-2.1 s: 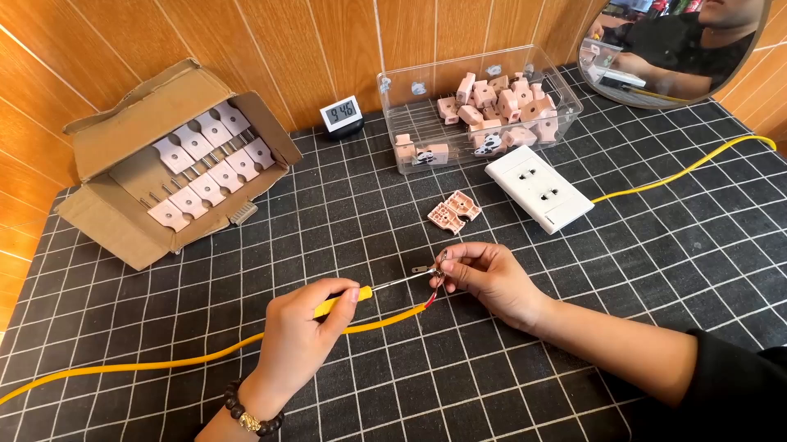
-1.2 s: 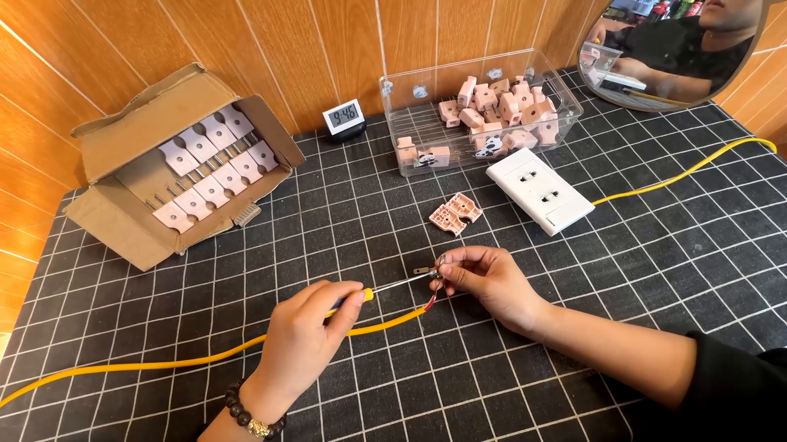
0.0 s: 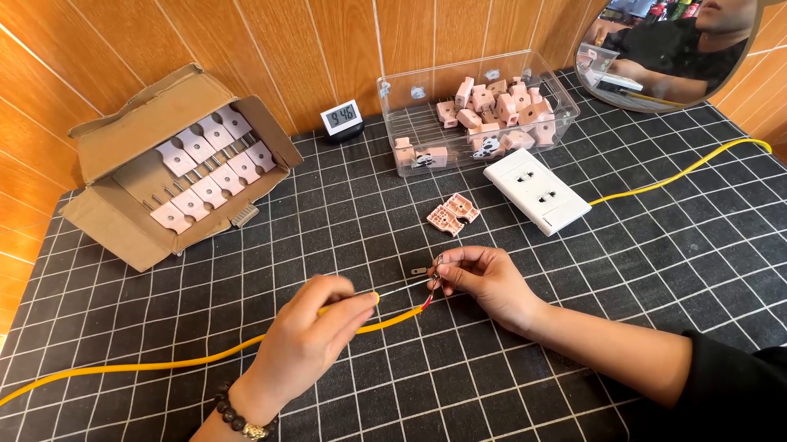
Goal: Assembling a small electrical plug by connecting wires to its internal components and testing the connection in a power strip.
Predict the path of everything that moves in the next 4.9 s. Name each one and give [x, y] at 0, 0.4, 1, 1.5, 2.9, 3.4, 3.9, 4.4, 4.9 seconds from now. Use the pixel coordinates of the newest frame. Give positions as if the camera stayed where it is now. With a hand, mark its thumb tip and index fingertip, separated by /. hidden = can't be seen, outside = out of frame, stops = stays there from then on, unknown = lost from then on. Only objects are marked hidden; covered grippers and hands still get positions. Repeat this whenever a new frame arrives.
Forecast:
yellow-handled screwdriver: [371, 297] [369, 294] [370, 300] [364, 294] [379, 330] [381, 335] [380, 334] [375, 329] [378, 325]
left hand: [369, 311]/[370, 295] [360, 308]/[370, 301] [369, 310]/[371, 292] [364, 303]/[369, 279] [382, 336]/[387, 319] [385, 341]/[388, 326] [384, 341]/[387, 327] [379, 335]/[384, 323] [389, 331]/[389, 315]

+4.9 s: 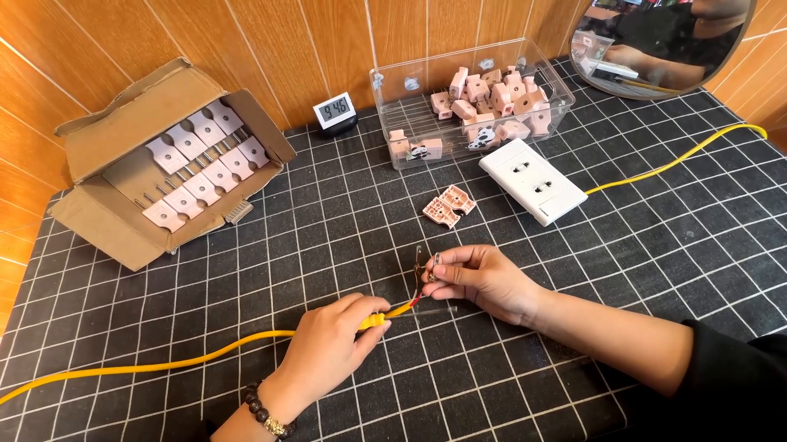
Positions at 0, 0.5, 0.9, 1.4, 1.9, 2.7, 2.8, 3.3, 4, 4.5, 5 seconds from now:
yellow-handled screwdriver: [376, 319] [362, 293] [358, 296] [360, 293] [367, 295] [372, 301] [372, 301] [355, 283] [328, 257] stops
yellow cable: [251, 338] [242, 339] [240, 339] [241, 339] [240, 338] [241, 337] [240, 339] [241, 339] [245, 344] [227, 332] [236, 342]
metal plug prongs: [427, 265] [426, 264] [425, 264] [425, 267] [425, 267] [424, 269] [424, 269] [424, 270] [407, 248] [374, 227] [400, 236]
pink plug housing base half: [441, 212] [441, 212] [441, 212] [441, 212] [441, 212] [441, 212] [441, 212] [441, 212] [441, 212] [444, 241] [449, 247]
left hand: [387, 325]/[387, 309] [356, 300]/[357, 287] [348, 294]/[352, 294] [354, 302]/[355, 285] [365, 311]/[367, 297] [364, 313]/[367, 300] [365, 315]/[366, 299] [353, 292]/[358, 272] [388, 317]/[392, 305] [365, 294]/[364, 287] [376, 310]/[383, 292]
right hand: [437, 271]/[427, 269] [437, 267]/[427, 266] [437, 270]/[427, 268] [435, 275]/[426, 275] [434, 273]/[426, 273] [432, 277]/[423, 277] [433, 277]/[423, 275] [433, 280]/[424, 278] [444, 250]/[438, 217] [443, 256]/[448, 251] [445, 257]/[437, 232]

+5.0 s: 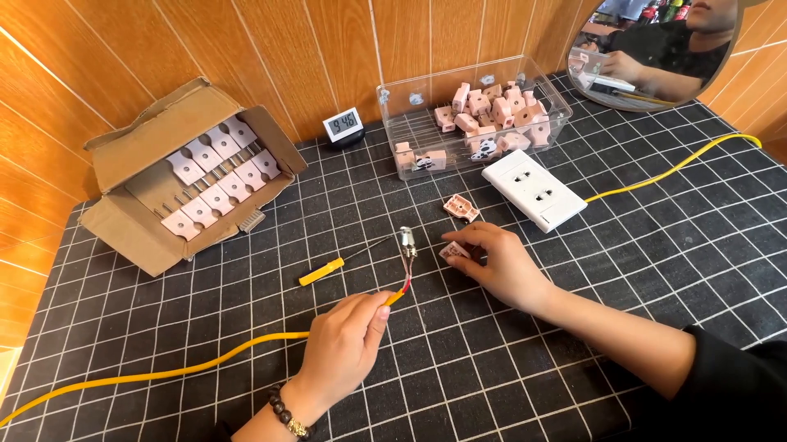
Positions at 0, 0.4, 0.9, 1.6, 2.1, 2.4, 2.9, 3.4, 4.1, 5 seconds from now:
yellow cable: [252, 341] [256, 350] [261, 347] [263, 349] [264, 351] [263, 351] [260, 351] [262, 351] [265, 362] [248, 384]
metal plug prongs: [407, 241] [415, 245] [435, 267] [434, 265] [431, 272] [430, 272] [431, 270] [429, 271] [433, 266] [413, 303]
pink plug housing base half: [454, 252] [451, 266] [435, 280] [436, 276] [433, 279] [431, 280] [432, 279] [430, 279] [439, 281] [416, 318]
left hand: [385, 311]/[391, 295] [390, 319]/[405, 284] [394, 325]/[419, 302] [393, 326]/[417, 303] [390, 328]/[414, 303] [391, 329]/[416, 305] [392, 328]/[415, 305] [391, 330]/[414, 307] [410, 339]/[426, 313] [404, 311]/[412, 306]
right hand: [450, 262]/[442, 238] [449, 258]/[446, 256] [436, 295]/[414, 278] [438, 288]/[416, 268] [436, 293]/[415, 273] [434, 296]/[414, 279] [434, 293]/[414, 280] [433, 293]/[414, 276] [439, 276]/[418, 272] [413, 318]/[396, 328]

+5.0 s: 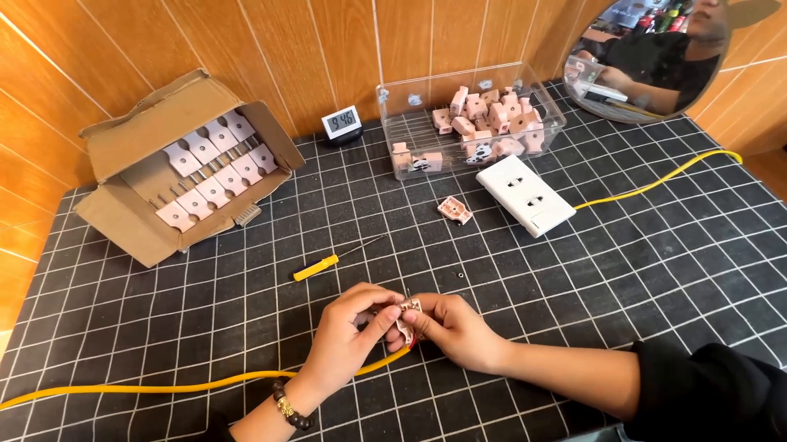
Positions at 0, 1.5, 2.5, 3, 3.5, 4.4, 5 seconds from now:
yellow cable: [243, 376] [306, 375] [235, 373] [236, 367] [236, 370] [234, 360] [231, 364]
metal plug prongs: [406, 302] [406, 300] hidden hidden [399, 303] [385, 286] [381, 278]
pink plug housing base half: [408, 317] [412, 318] [414, 316] [411, 311] [403, 318] [394, 309] [395, 300]
pink plug housing cover half: [454, 210] [377, 267] [406, 315] [404, 309] [401, 319] [391, 308] [392, 302]
small dark screw: hidden hidden [451, 226] [451, 226] [451, 226] [451, 233] [404, 308]
left hand: [397, 310]/[405, 305] [386, 279]/[377, 264] [409, 341]/[410, 314] [406, 331]/[410, 308] [406, 325]/[400, 317] [393, 305]/[395, 306] [384, 295]/[399, 288]
right hand: [405, 317]/[388, 325] [408, 315]/[399, 324] [407, 310]/[393, 319] [415, 326]/[388, 302] [397, 341]/[393, 274] [456, 237]/[454, 229] [411, 316]/[404, 309]

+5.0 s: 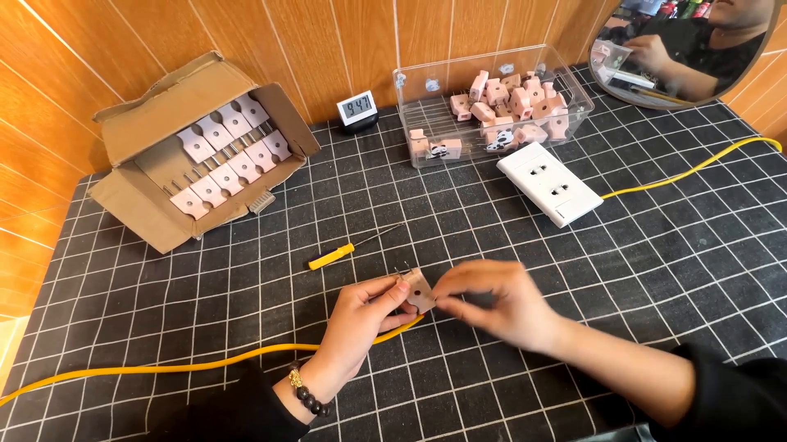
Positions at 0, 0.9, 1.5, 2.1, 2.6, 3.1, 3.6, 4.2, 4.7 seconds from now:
yellow-handled screwdriver: [348, 248] [348, 248] [348, 248] [348, 248] [348, 248] [348, 248] [348, 248] [356, 237] [387, 283]
yellow cable: [251, 354] [253, 351] [255, 354] [252, 366] [249, 361] [250, 360] [256, 360] [238, 341] [271, 327]
metal plug prongs: [403, 268] [416, 277] [406, 266] [422, 282] [417, 277] [421, 280] [430, 275] [455, 221] [450, 225]
pink plug housing base half: [418, 291] [424, 289] [421, 291] [432, 311] [424, 305] [426, 305] [435, 296] [458, 242] [453, 247]
pink plug housing cover half: [417, 292] [424, 292] [419, 293] [432, 314] [423, 308] [425, 308] [435, 300] [456, 245] [451, 249]
left hand: [407, 285]/[422, 278] [421, 301]/[429, 289] [410, 289]/[419, 274] [424, 308]/[433, 301] [417, 302]/[427, 291] [420, 306]/[426, 290] [411, 299]/[418, 283] [350, 250]/[358, 239] [387, 294]/[380, 278]
right hand: [437, 307]/[429, 299] [426, 307]/[420, 281] [487, 273]/[482, 269] [444, 308]/[432, 310] [444, 305]/[421, 302] [435, 326]/[415, 307] [433, 323]/[425, 304] [453, 256]/[451, 255] [451, 263]/[447, 256]

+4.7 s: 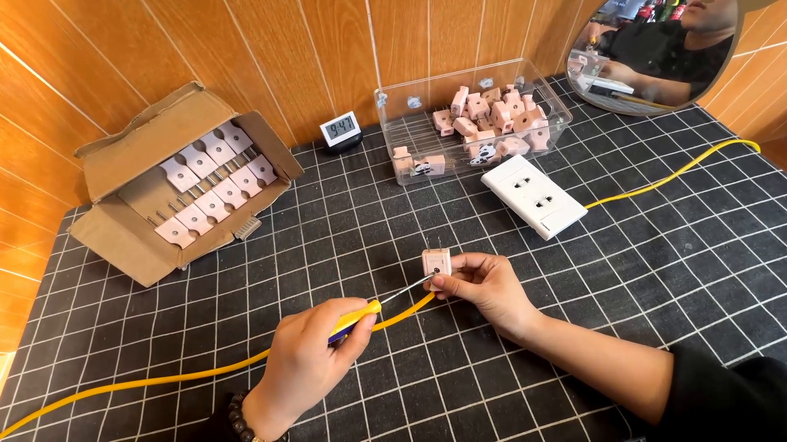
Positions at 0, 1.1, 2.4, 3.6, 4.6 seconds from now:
yellow-handled screwdriver: [370, 308] [383, 321] [388, 322] [376, 319] [338, 278]
yellow cable: [256, 359] [254, 358] [250, 362] [250, 366] [240, 374]
metal plug prongs: [434, 243] [424, 253] stops
left hand: [371, 320]/[362, 304] [392, 335]/[376, 303] [390, 333]/[392, 333] [389, 337]/[378, 306] [334, 298]/[340, 272]

